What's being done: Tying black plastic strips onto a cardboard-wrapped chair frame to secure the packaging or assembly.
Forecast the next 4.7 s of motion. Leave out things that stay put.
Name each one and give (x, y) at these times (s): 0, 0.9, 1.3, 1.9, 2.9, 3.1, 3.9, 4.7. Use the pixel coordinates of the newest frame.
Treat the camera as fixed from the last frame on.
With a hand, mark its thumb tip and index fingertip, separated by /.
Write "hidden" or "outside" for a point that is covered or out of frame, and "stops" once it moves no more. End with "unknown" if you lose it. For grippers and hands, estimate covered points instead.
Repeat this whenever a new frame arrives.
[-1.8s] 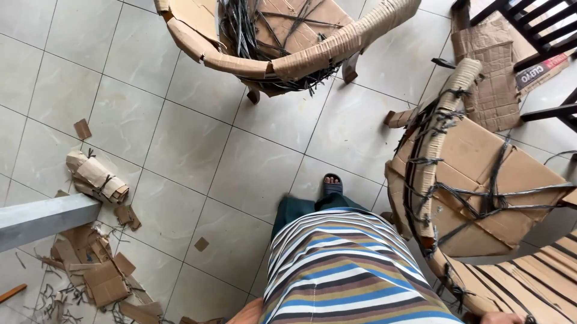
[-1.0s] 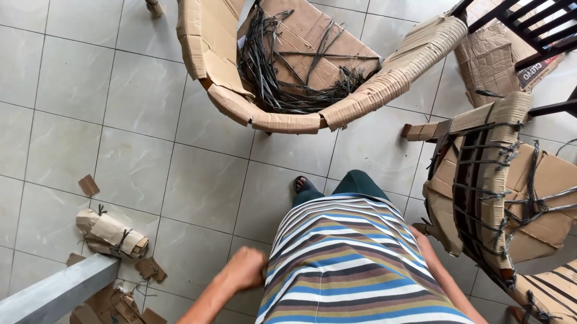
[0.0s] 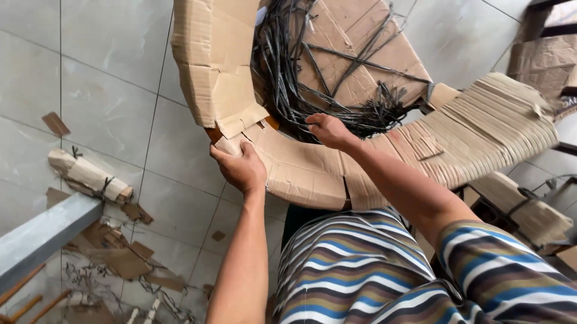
black plastic strip: hidden (291, 129) (315, 164) (319, 181) (332, 212) (334, 210) (348, 242) (372, 229)
left hand: (243, 144)/(212, 144) (246, 142)/(214, 141) (244, 144)/(214, 140) (297, 187)/(306, 179) (294, 142)/(295, 130) (278, 130)/(266, 111) (327, 190)/(338, 174) (345, 160)/(344, 151)
right hand: (311, 127)/(306, 122) (301, 139)/(293, 126) (318, 158)/(305, 139) (347, 161)/(331, 151) (357, 239)/(350, 250) (377, 243)/(368, 252) (369, 246)/(385, 230) (391, 235)/(384, 229)

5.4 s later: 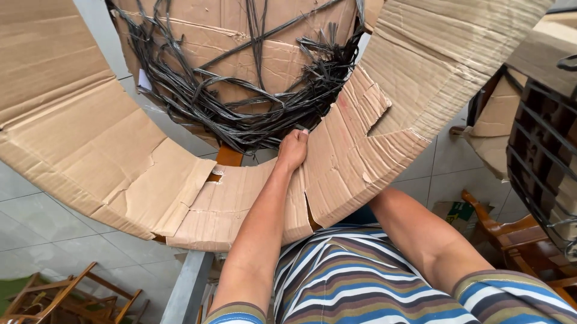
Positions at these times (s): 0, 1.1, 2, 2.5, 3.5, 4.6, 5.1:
black plastic strip: hidden (346, 219) (340, 241) (341, 233) (336, 223) (331, 227) (325, 226)
left hand: (307, 131)/(308, 135) (327, 216)/(330, 213) (346, 232)/(326, 239) (340, 221)/(319, 220) (347, 208)/(327, 204) (339, 221)/(336, 201) (327, 229)/(319, 224)
right hand: (354, 154)/(351, 154) (361, 222)/(353, 224) (358, 261)/(352, 248) (369, 253)/(361, 248) (333, 236)/(343, 231) (333, 228)/(328, 222) (333, 234)/(325, 232)

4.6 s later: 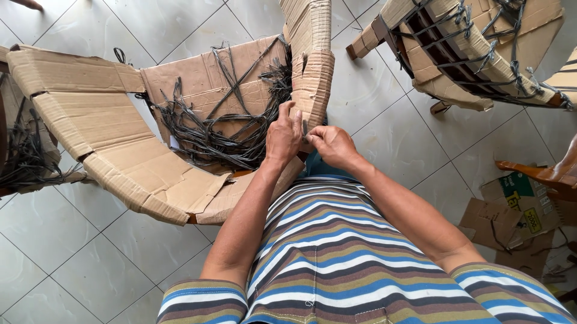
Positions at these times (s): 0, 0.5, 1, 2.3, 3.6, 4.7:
left hand: (300, 113)/(296, 108) (309, 145)/(300, 141) (293, 143)/(287, 147) (311, 140)/(314, 136) (301, 136)/(295, 116) (299, 138)/(300, 137)

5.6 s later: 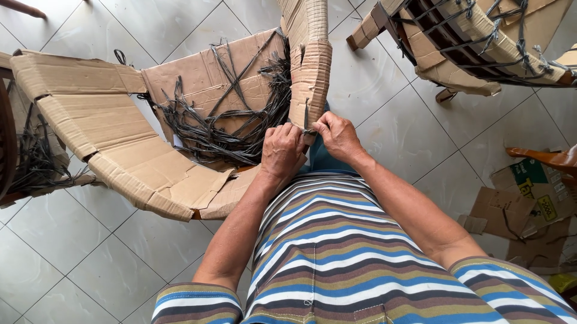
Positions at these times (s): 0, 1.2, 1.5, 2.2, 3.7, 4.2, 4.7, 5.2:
black plastic strip: hidden hidden hidden hidden (270, 159) (321, 136) (283, 156) (321, 105)
left hand: (301, 135)/(297, 136) (295, 178)/(276, 160) (288, 165)/(278, 163) (272, 158)/(264, 164) (220, 151)/(229, 145) (204, 157)/(217, 153) (212, 144)/(232, 147) (309, 127)/(314, 122)
right hand: (314, 123)/(318, 129) (364, 168)/(367, 172) (361, 132)/(360, 138) (257, 97)/(257, 96) (301, 149)/(294, 158) (413, 112)/(410, 112) (344, 124)/(339, 96) (308, 47)/(311, 65)

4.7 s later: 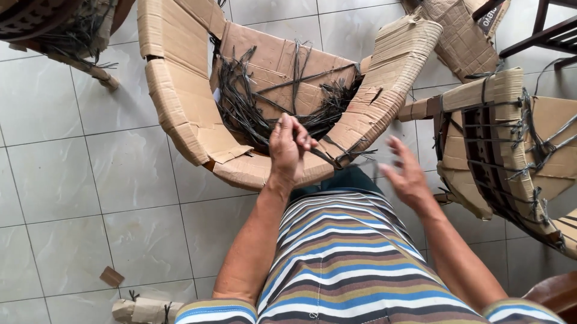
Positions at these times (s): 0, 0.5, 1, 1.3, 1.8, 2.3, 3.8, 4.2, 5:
black plastic strip: (332, 162) (394, 141) (389, 154) (389, 153) (374, 146) (391, 144) (371, 52) (438, 52) (431, 36)
left hand: (282, 117)/(296, 129) (379, 151)/(381, 151) (299, 118)/(287, 136) (304, 111)/(299, 128) (372, 148)/(367, 155) (350, 138)/(347, 148) (345, 30)/(354, 34) (433, 49)/(433, 52) (429, 41)/(428, 62)
right hand: (385, 169)/(393, 145) (411, 94)/(403, 108) (496, 153)/(489, 155) (474, 182)/(472, 185) (381, 145)/(371, 142) (418, 152)/(412, 156) (416, 88)/(410, 98) (449, 48)/(445, 61) (438, 32)/(438, 39)

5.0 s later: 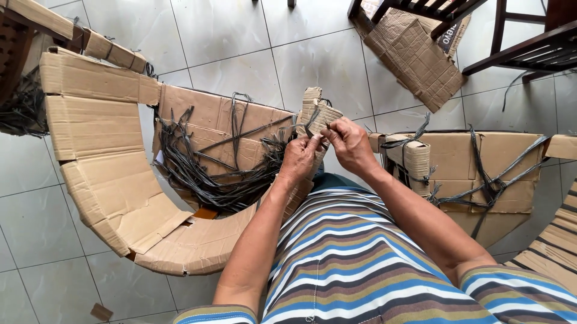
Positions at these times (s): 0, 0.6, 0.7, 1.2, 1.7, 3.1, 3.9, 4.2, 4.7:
black plastic strip: (320, 131) (332, 140) (332, 140) (317, 136) (313, 129) (327, 149) (323, 136) (320, 139) (313, 134)
left hand: (320, 134)/(324, 152) (319, 136)/(318, 148) (319, 134)/(316, 147) (317, 133)/(313, 144) (314, 128)/(312, 140) (312, 147)/(314, 152) (326, 146)/(328, 145) (327, 148)/(327, 147) (322, 139)/(324, 142)
right hand: (322, 131)/(324, 136) (361, 129)/(357, 137) (371, 126)/(365, 133) (321, 148)/(319, 128) (320, 145)/(320, 139) (352, 152)/(350, 158) (324, 135)/(325, 132) (329, 139)/(331, 147) (321, 142)/(317, 130)

